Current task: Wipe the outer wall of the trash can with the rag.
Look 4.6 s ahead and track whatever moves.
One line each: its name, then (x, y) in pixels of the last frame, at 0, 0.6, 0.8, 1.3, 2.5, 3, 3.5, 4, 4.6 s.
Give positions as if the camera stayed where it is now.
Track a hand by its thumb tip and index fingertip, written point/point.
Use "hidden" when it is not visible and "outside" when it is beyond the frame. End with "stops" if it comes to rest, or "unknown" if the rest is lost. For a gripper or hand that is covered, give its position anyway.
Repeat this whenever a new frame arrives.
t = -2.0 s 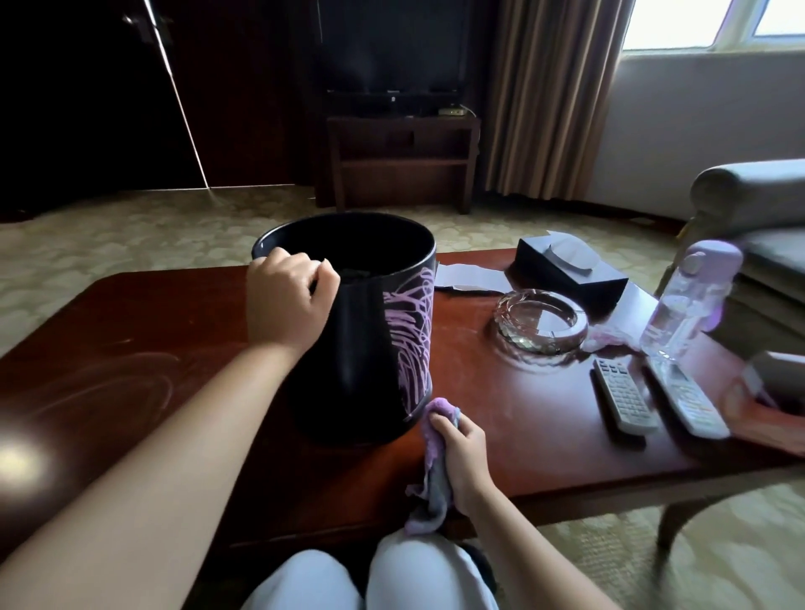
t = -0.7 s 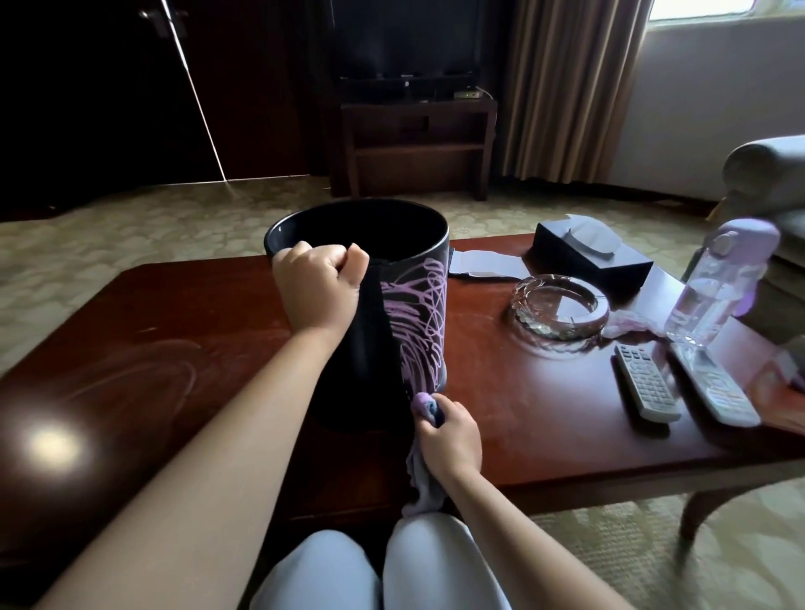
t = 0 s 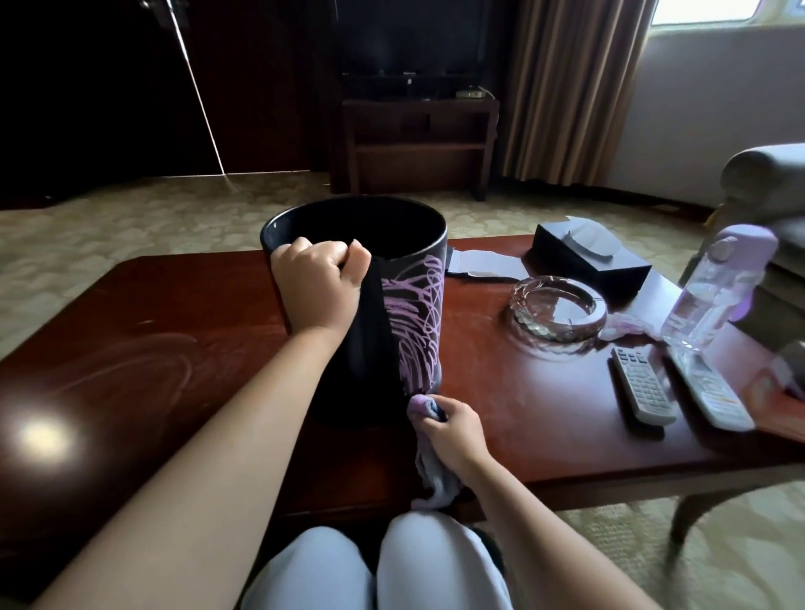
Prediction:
purple and gray rag: (429, 455) (419, 450) (423, 445) (424, 443) (447, 439) (425, 454) (428, 456) (437, 464) (437, 465)
right hand: (416, 412)/(413, 407) (400, 405)/(403, 392) (418, 400)/(421, 384) (417, 398)/(419, 383) (448, 399)/(445, 390) (414, 410)/(415, 406) (416, 409)/(417, 393) (404, 428)/(402, 410) (408, 419)/(408, 398)

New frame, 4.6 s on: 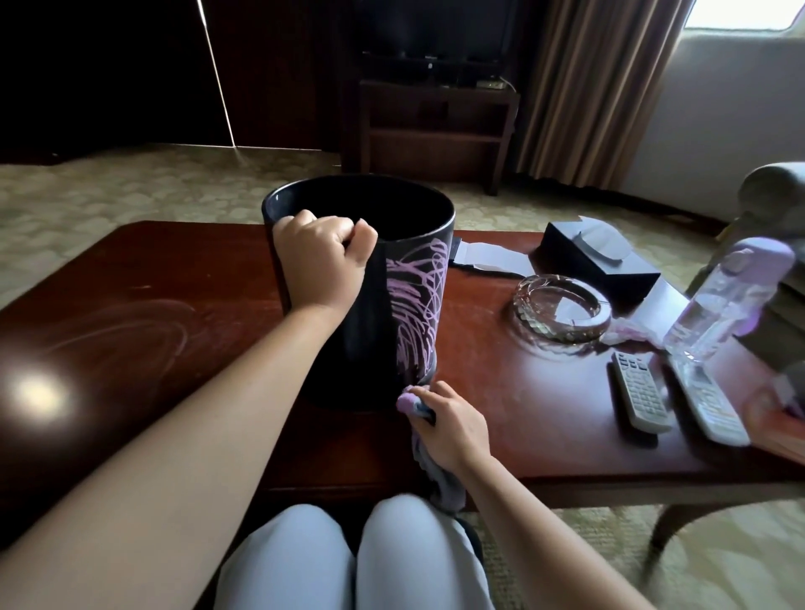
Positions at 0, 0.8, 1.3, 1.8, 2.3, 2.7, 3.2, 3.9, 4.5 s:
purple and gray rag: (428, 453) (427, 453) (424, 451) (424, 451) (468, 435) (454, 436) (401, 435) (391, 423) (382, 406)
right hand: (403, 404)/(404, 384) (402, 404)/(405, 383) (402, 405)/(405, 384) (401, 406)/(402, 384) (467, 390)/(463, 386) (448, 388)/(440, 386) (398, 387)/(400, 399) (407, 361)/(404, 379) (404, 344)/(400, 366)

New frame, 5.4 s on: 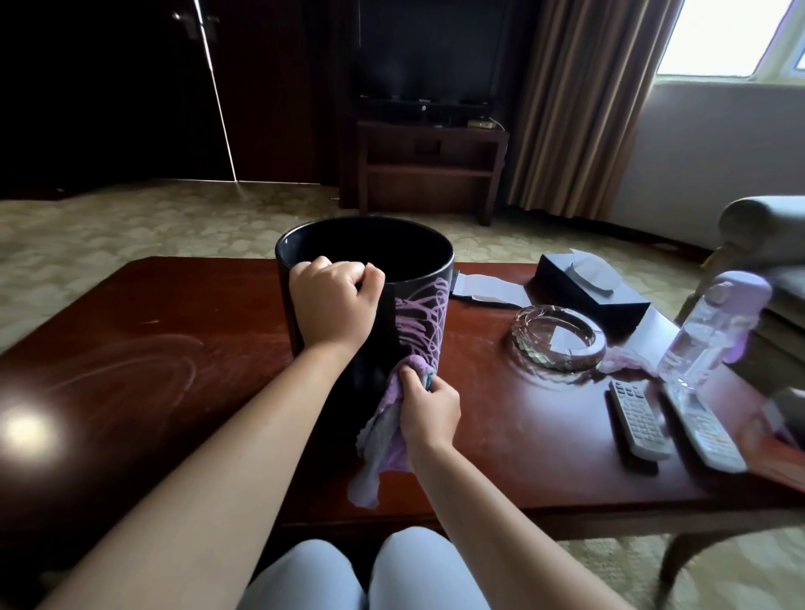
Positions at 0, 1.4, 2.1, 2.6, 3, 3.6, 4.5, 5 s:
purple and gray rag: (387, 430) (378, 407) (380, 351) (396, 348) (385, 379) (390, 391) (393, 412) (402, 446)
left hand: (367, 263)/(355, 297) (351, 251)/(355, 295) (333, 248)/(365, 284) (329, 244)/(343, 262) (345, 253)/(349, 268) (374, 261)/(353, 297) (369, 266)/(358, 298) (369, 267)/(356, 298)
right hand: (406, 366)/(403, 390) (400, 338)/(398, 370) (396, 265)/(403, 293) (392, 272)/(400, 274) (404, 305)/(405, 323) (415, 321)/(417, 342) (407, 349)/(406, 356) (412, 381)/(411, 394)

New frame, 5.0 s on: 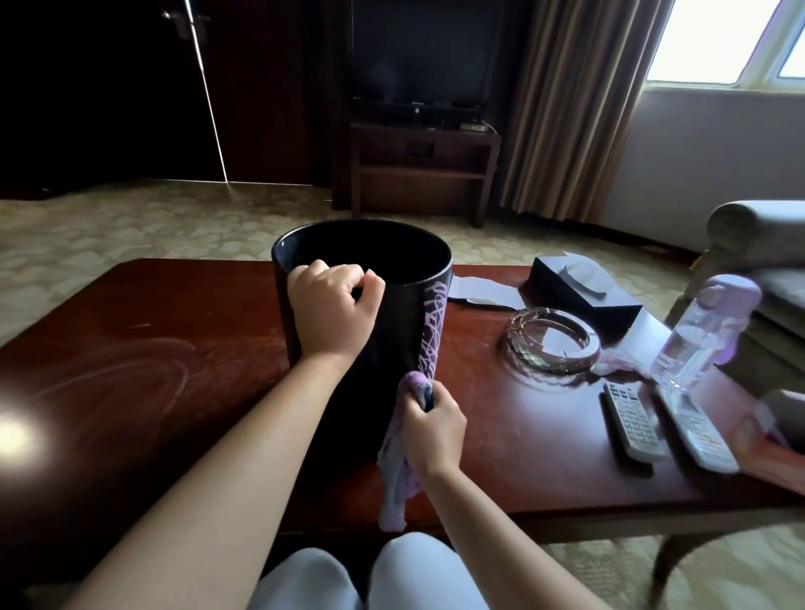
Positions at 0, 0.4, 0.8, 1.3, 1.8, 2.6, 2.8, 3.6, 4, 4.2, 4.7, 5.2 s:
black trash can with purple scribble pattern: (364, 335) (363, 335) (364, 333) (365, 332) (366, 334) (380, 331) stops
purple and gray rag: (400, 450) (400, 462) (403, 477) (413, 484) (435, 473) (451, 470) (450, 472) (417, 490) (417, 488) (413, 481) (408, 472) (408, 477)
right hand: (410, 385)/(409, 398) (412, 398)/(412, 416) (416, 410)/(412, 428) (409, 426)/(413, 424) (429, 431)/(423, 424) (451, 424)/(448, 420) (453, 425)/(448, 420) (405, 443)/(406, 431) (406, 440)/(408, 420) (399, 447)/(400, 419) (404, 443)/(405, 413) (405, 431)/(407, 421)

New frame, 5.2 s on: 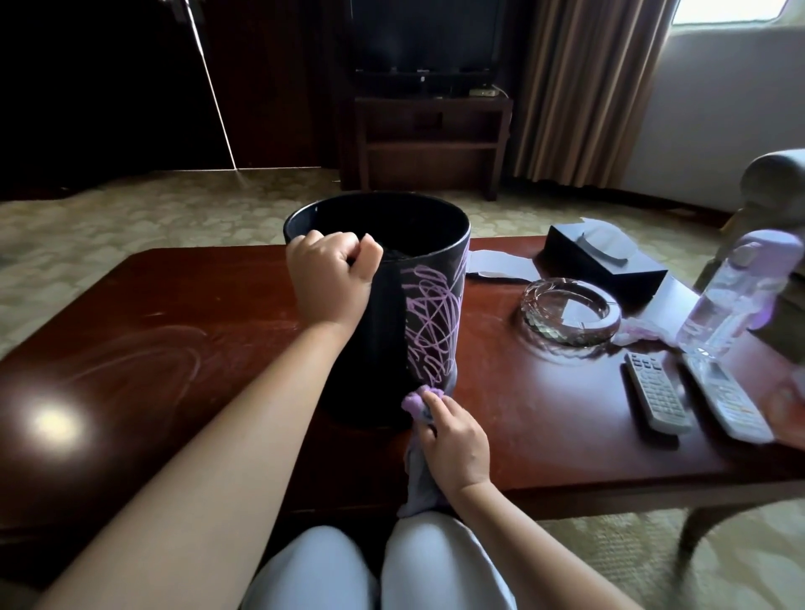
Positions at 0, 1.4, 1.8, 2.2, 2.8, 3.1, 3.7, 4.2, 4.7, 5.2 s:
purple and gray rag: (419, 455) (412, 459) (407, 449) (397, 438) (390, 401) (388, 396) (395, 407) (393, 387) (401, 413) (406, 450)
right hand: (414, 409)/(417, 399) (408, 407)/(411, 387) (407, 394)/(414, 378) (406, 393)/(417, 371) (402, 350)/(416, 324) (402, 347)/(412, 327) (399, 354)/(409, 327) (389, 336)/(399, 311) (402, 361)/(409, 337) (415, 399)/(421, 379)

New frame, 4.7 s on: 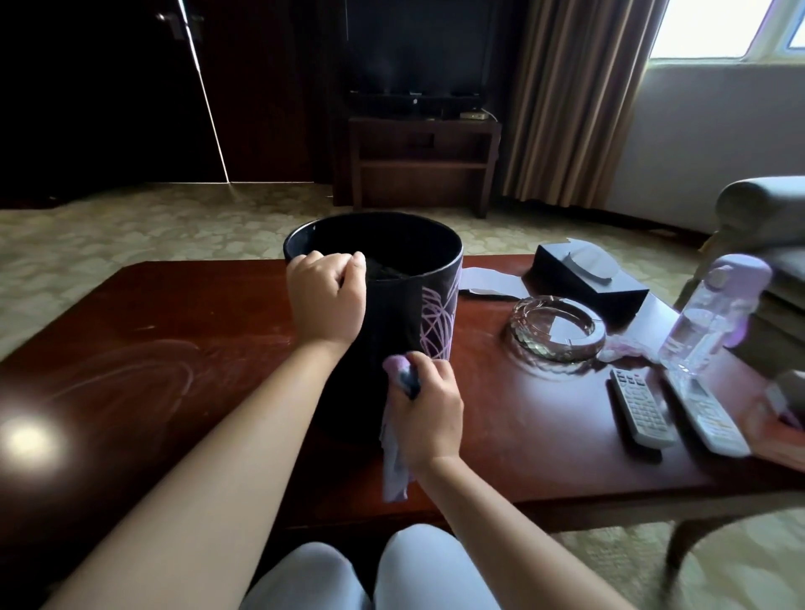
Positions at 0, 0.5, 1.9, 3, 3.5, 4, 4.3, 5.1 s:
purple and gray rag: (395, 428) (399, 464) (416, 445) (458, 454) (452, 462) (429, 465) (419, 461) (415, 451)
left hand: (357, 252)/(343, 291) (360, 254)/(342, 290) (352, 267)/(341, 294) (349, 261)/(329, 282) (381, 259)/(359, 284) (380, 251)/(357, 287) stops
right hand: (396, 376)/(403, 352) (408, 414)/(414, 394) (437, 403)/(438, 387) (461, 410)/(459, 408) (451, 418)/(446, 410) (428, 419)/(429, 415) (428, 409)/(435, 429) (429, 405)/(426, 412)

